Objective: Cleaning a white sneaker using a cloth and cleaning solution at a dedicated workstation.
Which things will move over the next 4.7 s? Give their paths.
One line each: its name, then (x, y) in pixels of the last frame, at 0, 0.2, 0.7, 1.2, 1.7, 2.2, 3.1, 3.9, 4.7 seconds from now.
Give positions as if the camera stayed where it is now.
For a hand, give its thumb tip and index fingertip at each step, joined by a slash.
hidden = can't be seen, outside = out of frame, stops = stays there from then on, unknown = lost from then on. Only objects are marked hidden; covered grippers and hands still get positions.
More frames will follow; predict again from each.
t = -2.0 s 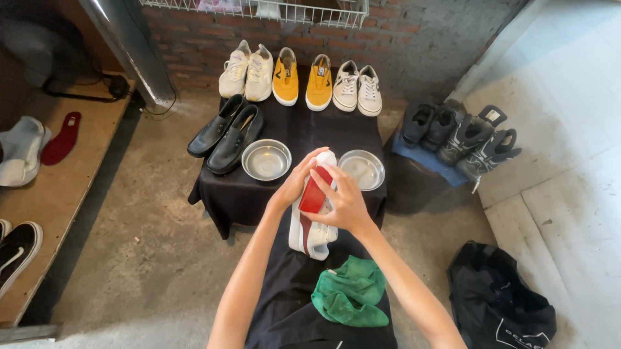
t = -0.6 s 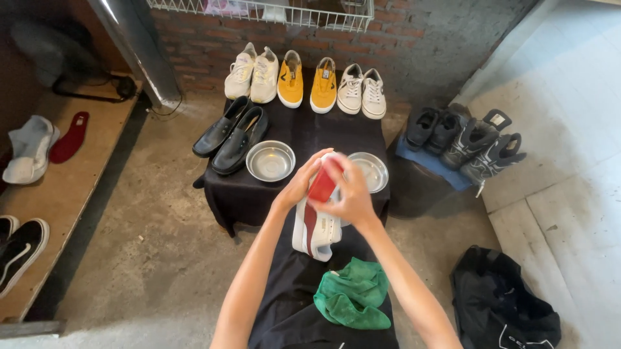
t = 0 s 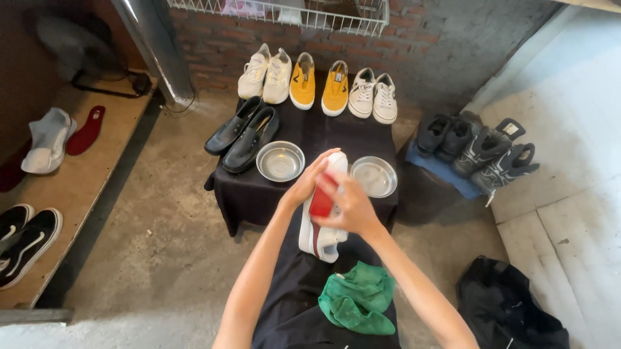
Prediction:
white sneaker with maroon stripe: (319, 223) (323, 210) (321, 221) (326, 207) (322, 220) (326, 207) (324, 223) (327, 209) (328, 208)
red shoe brush: (323, 197) (354, 160) (327, 192) (353, 162) (327, 191) (346, 169) (327, 196) (344, 171) (353, 163)
right hand: (311, 218)/(316, 178) (335, 172)/(366, 138) (316, 216)/(320, 176) (334, 174)/(363, 139) (311, 214)/(319, 172) (328, 185)/(351, 146) (316, 218)/(320, 180) (324, 190)/(347, 148) (332, 177)/(360, 142)

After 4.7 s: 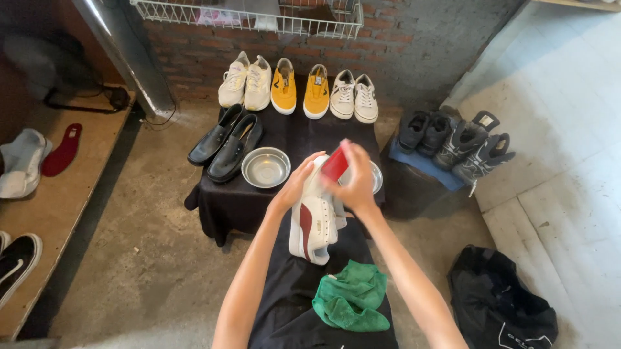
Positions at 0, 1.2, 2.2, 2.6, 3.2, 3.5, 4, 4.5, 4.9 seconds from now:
white sneaker with maroon stripe: (314, 209) (312, 221) (310, 224) (312, 221) (310, 220) (312, 215) (312, 209) stops
red shoe brush: (336, 164) (315, 192) (314, 195) (315, 192) (313, 191) (319, 181) (323, 177) (328, 171) (328, 173)
right hand: (317, 179)/(341, 142) (303, 217)/(307, 173) (302, 218)/(305, 177) (301, 217)/(306, 174) (299, 213)/(306, 168) (301, 201)/(317, 160) (307, 198)/(321, 156) (307, 189)/(330, 150) (307, 190)/(329, 150)

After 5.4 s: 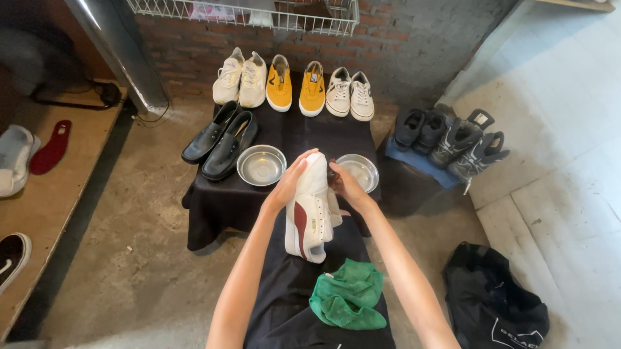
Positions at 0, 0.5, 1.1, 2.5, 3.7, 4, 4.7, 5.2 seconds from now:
white sneaker with maroon stripe: (310, 207) (309, 210) (308, 217) (311, 210) (309, 224) (311, 208) stops
red shoe brush: (332, 173) (317, 178) (313, 185) (325, 172) (311, 193) (329, 167) (334, 170) (328, 165)
right hand: (329, 158)/(325, 171) (304, 201)/(313, 158) (298, 205)/(311, 162) (307, 188)/(330, 148) (299, 217)/(303, 175) (314, 179)/(337, 144) (335, 162)/(330, 158) (311, 181)/(334, 142)

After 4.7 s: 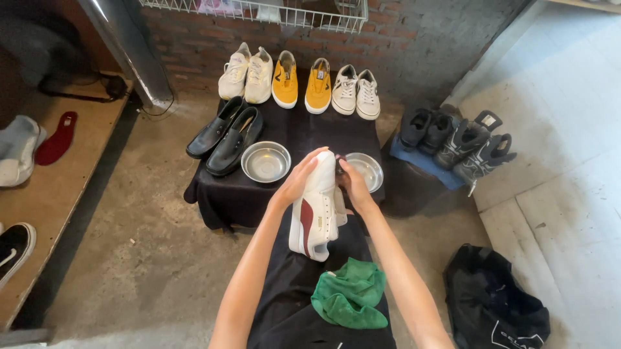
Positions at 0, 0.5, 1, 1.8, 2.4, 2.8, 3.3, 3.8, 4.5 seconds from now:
white sneaker with maroon stripe: (315, 206) (314, 205) (304, 202) (306, 200) (314, 203) (316, 205) (313, 209) (307, 218) (313, 204)
red shoe brush: (339, 168) (334, 163) (363, 156) (318, 169) hidden hidden hidden hidden hidden
green cloth: (349, 294) (349, 294) (349, 294) (349, 294) (349, 294) (344, 292) (333, 181) (345, 197) (349, 207)
left hand: (317, 158)/(328, 148) (320, 161)/(331, 149) (289, 162)/(300, 147) (292, 163)/(303, 148) (307, 161)/(319, 148) (313, 161)/(324, 150) (312, 167)/(322, 153) (317, 167)/(331, 155) (319, 165)/(332, 153)
right hand: (340, 160)/(335, 156) (315, 179)/(341, 140) (348, 161)/(377, 140) (317, 181)/(312, 164) (338, 244)/(339, 234) (347, 269)/(346, 265) (330, 155)/(335, 158) (317, 189)/(321, 181) (335, 219)/(328, 209)

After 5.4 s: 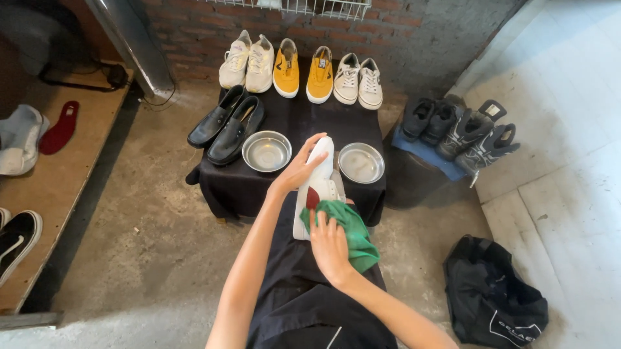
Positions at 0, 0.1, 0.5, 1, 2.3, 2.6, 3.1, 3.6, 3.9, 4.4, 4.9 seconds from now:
white sneaker with maroon stripe: (316, 189) (316, 188) (304, 192) (312, 193) (318, 159) (317, 184) (306, 193) (313, 197) (315, 197) (315, 211) (314, 199)
green cloth: (347, 231) (348, 233) (335, 202) (342, 218) (323, 207) (336, 229) (335, 183) (339, 182) (346, 172) (317, 167) (347, 179)
left hand: (329, 152)/(326, 133) (327, 150)/(324, 133) (317, 140)/(326, 132) (333, 151)/(328, 134) (324, 146)/(321, 130) (325, 147)/(319, 130) (313, 149)/(319, 129) (322, 176)/(314, 141) (325, 177)/(319, 141) (320, 173)/(314, 147) (326, 185)/(316, 142)
right hand: (317, 228)/(314, 213) (320, 233)/(314, 219) (313, 198)/(313, 177) (351, 204)/(355, 187) (328, 195)/(324, 176) (326, 228)/(324, 225) (340, 173)/(345, 155) (322, 153)/(322, 149) (342, 147)/(343, 143) (306, 174)/(314, 146) (332, 175)/(326, 174)

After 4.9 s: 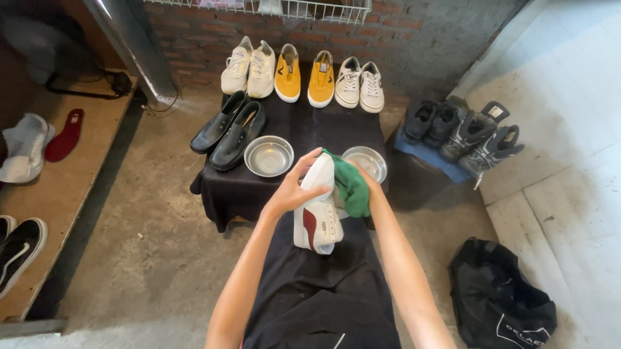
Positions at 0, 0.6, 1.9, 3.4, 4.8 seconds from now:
white sneaker with maroon stripe: (316, 206) (318, 208) (304, 191) (331, 195) (293, 201)
green cloth: (349, 184) (338, 176) (370, 248) (345, 287) (345, 287)
left hand: (329, 191)/(318, 149) (327, 194)/(307, 151) (295, 166)/(272, 134) (275, 154)/(295, 141) (318, 177)/(309, 135)
right hand: (334, 180)/(328, 180) (325, 152)/(322, 156) (349, 225)/(349, 223) (344, 251)/(371, 206) (317, 247)/(335, 216)

